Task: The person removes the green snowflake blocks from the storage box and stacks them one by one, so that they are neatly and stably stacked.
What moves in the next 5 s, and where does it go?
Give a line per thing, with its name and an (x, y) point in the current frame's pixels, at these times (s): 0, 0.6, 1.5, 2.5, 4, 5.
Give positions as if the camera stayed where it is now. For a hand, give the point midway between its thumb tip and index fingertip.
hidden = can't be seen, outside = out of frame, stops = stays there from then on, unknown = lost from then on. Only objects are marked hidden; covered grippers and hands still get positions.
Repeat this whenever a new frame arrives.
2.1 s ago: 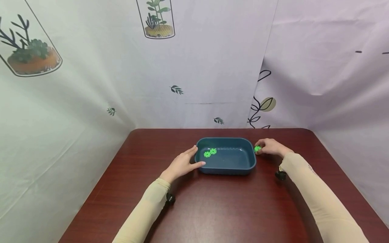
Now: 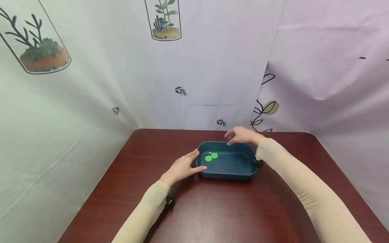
green snowflake block: (214, 155) (214, 155) (217, 160) (220, 161) (252, 135) (264, 146)
right hand: (225, 142) (215, 155) (214, 163) (219, 164) (252, 133) (266, 144)

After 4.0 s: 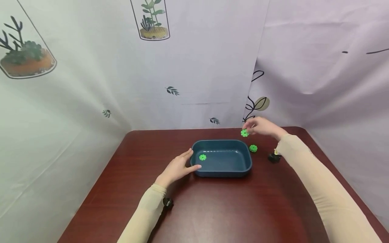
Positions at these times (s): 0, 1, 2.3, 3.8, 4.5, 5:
green snowflake block: (244, 133) (257, 143) (257, 143) (254, 146) stops
right hand: (244, 131) (259, 141) (258, 145) stops

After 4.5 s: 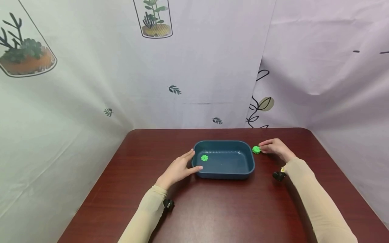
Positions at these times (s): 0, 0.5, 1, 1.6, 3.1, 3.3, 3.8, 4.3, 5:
green snowflake block: (204, 158) (204, 158) (204, 158) (204, 158) (204, 159) (204, 160) (204, 160) (205, 158) (217, 137)
right hand: (259, 148) (259, 147) (251, 133) (215, 143) (200, 162) (201, 162) (202, 163) (202, 156) (215, 136)

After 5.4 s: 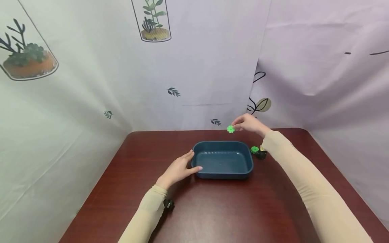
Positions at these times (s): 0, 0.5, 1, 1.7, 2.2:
green snowflake block: (230, 129) (248, 127) (254, 137) (254, 146) (255, 148)
right hand: (230, 127) (249, 126) (256, 135) (256, 145) (257, 147)

